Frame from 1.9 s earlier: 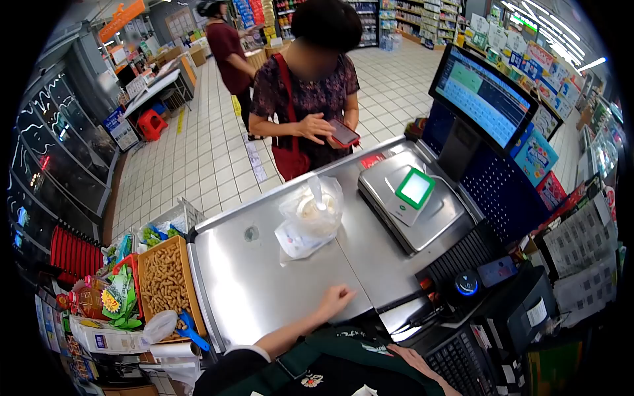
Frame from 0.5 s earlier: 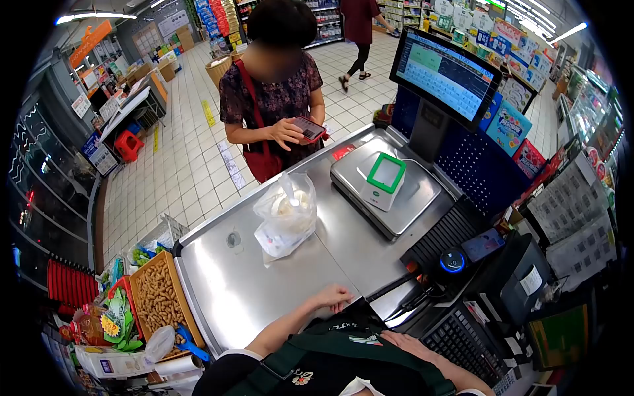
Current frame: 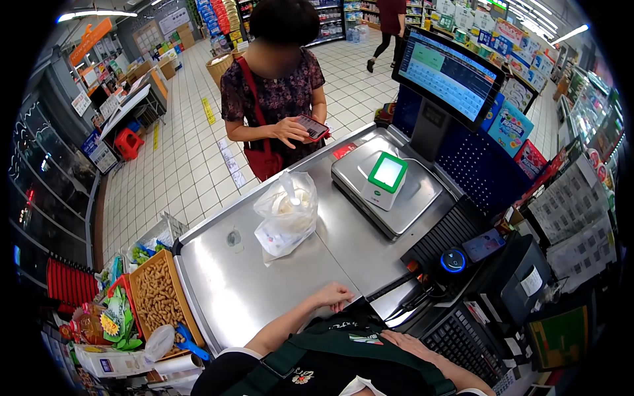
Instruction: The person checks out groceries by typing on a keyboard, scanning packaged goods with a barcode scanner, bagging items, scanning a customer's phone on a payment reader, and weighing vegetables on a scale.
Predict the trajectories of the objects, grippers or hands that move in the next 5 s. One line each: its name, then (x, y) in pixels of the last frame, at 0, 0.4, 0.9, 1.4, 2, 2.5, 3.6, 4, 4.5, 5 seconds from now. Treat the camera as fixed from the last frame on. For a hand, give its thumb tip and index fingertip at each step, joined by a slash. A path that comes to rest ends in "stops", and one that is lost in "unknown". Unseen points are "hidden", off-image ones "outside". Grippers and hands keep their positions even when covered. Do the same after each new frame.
green and white payment reader: (384, 179) (384, 179) (384, 179) (384, 179) (384, 179) (384, 179) (384, 179) (386, 179) (383, 172) (369, 162)
left hand: (353, 294)/(349, 302) (354, 294)/(348, 303) (354, 294)/(349, 302) (354, 295)/(349, 303) (356, 295)/(345, 305) (356, 294)/(346, 305) (374, 270)/(372, 239) (393, 210)/(379, 182) (386, 197)/(357, 166) (361, 182)/(341, 171)

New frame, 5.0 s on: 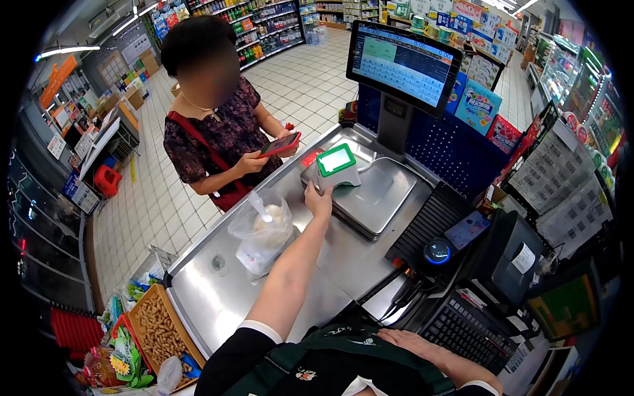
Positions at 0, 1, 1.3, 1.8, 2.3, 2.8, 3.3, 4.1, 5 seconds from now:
smartphone in red case: (280, 145) (280, 145) (280, 145) (280, 145) (280, 145) (280, 145) (280, 145) (324, 146) (355, 145)
left hand: (332, 188)/(310, 180) (334, 288)/(334, 282) (337, 291)/(338, 287) (336, 286)/(339, 285) (336, 284)/(337, 285) (336, 284)/(338, 285) (344, 210)/(341, 198) (323, 161)/(317, 126) (349, 161)/(347, 135)

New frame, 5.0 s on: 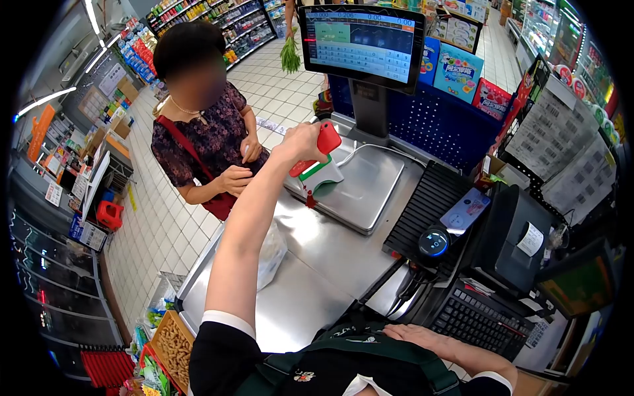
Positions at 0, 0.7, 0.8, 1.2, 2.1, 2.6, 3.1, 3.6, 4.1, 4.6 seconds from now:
green and white payment reader: (321, 174) (321, 174) (321, 174) (319, 164) (439, 177) (436, 184) stops
smartphone in red case: (317, 147) (267, 155) (264, 154) (198, 201) stops
cash drawer: hidden hidden hidden hidden hidden hidden hidden (446, 371) (448, 357) (454, 358)
left hand: (322, 159)/(316, 132) (268, 175)/(262, 139) (269, 169)/(257, 131) (318, 184)/(302, 143) (448, 191)/(428, 158) (413, 253)/(405, 226) (381, 311)/(384, 303) (390, 322)/(394, 317) (429, 313)/(451, 295) (413, 318)/(420, 312)
right hand: (397, 349)/(386, 331) (396, 349)/(385, 332) (396, 351)/(385, 333) (400, 357)/(387, 336) (395, 386)/(400, 356) (515, 366)/(520, 365) (510, 372)/(513, 367) (408, 375)/(409, 384) (426, 349)/(431, 345) (398, 353)/(406, 342)

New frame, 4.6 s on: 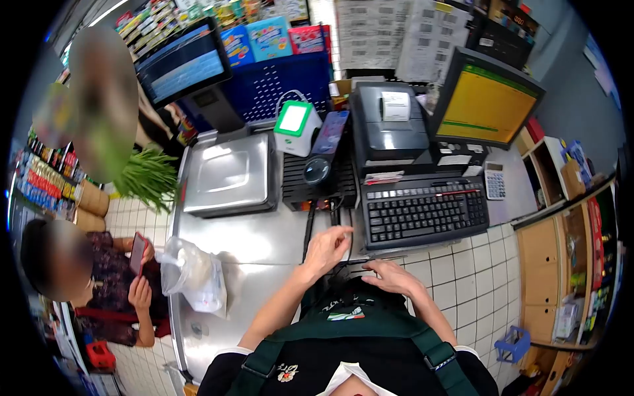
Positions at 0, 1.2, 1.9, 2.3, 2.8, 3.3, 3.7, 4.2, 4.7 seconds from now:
bunch of leafy green vegetables: (146, 176) (146, 176) (146, 176) (146, 176) (146, 176) (146, 176) (146, 176) (146, 176) (187, 183)
left hand: (347, 241)/(350, 232) (301, 285)/(297, 296) (297, 285)/(292, 297) stops
right hand: (364, 279)/(366, 267) (279, 244)/(275, 234) (186, 120)/(179, 108) (163, 95)/(158, 85) (174, 105)/(170, 98) (160, 96)/(148, 87) (156, 93)/(144, 85) (168, 135)/(153, 118) (248, 172)/(235, 157)

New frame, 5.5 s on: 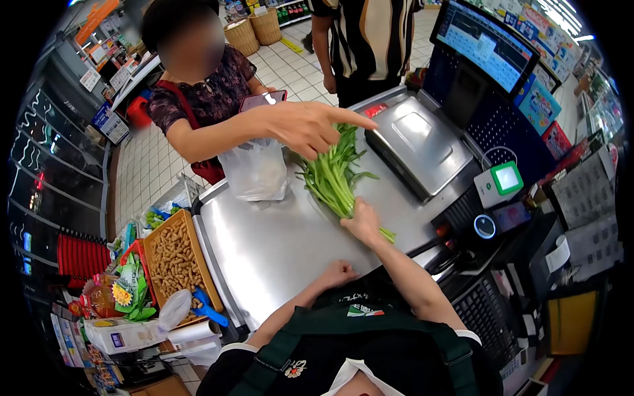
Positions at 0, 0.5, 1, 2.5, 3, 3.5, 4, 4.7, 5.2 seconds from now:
white paper receipt: (558, 253) (558, 253) (558, 253) (497, 347) (425, 302) (242, 192) (194, 127) hidden hidden
left hand: (357, 274)/(345, 278) (332, 290)/(322, 291) (389, 321)/(380, 315) (497, 350)/(507, 339) (423, 288)/(420, 286) (237, 194)/(234, 194) (253, 203)/(256, 204) (429, 309)/(429, 319) (437, 354)/(423, 362)
right hand: (344, 221)/(358, 206) (375, 254)/(392, 235) (439, 337)/(446, 334) (515, 337)/(518, 331) (451, 277)/(445, 288) (485, 279)/(474, 296) (458, 291)/(451, 293) (419, 311)/(428, 303) (467, 365)/(465, 361)

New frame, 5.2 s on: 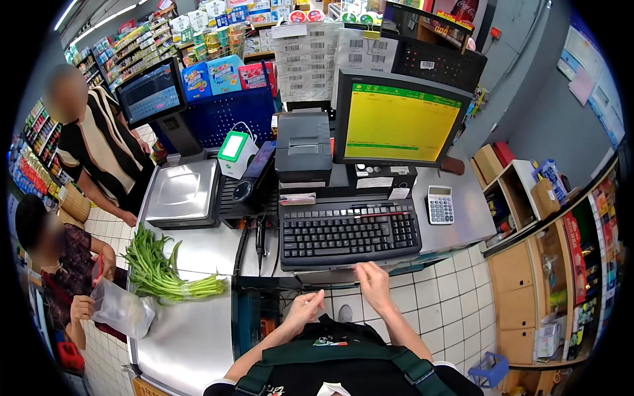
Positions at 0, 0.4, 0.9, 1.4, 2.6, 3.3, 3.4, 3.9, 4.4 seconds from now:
left hand: (321, 292)/(323, 306) (342, 288)/(349, 292) (351, 276)/(352, 267) (355, 288)/(350, 260) (351, 289)/(343, 259) (352, 289)/(343, 258) (352, 289)/(343, 258) (352, 288)/(344, 258) (348, 278)/(343, 275)
right hand: (358, 268)/(356, 267) (386, 260)/(381, 260) (403, 258)/(401, 255) (390, 263)/(393, 248) (420, 247)/(425, 239) (419, 245)/(422, 239) stops

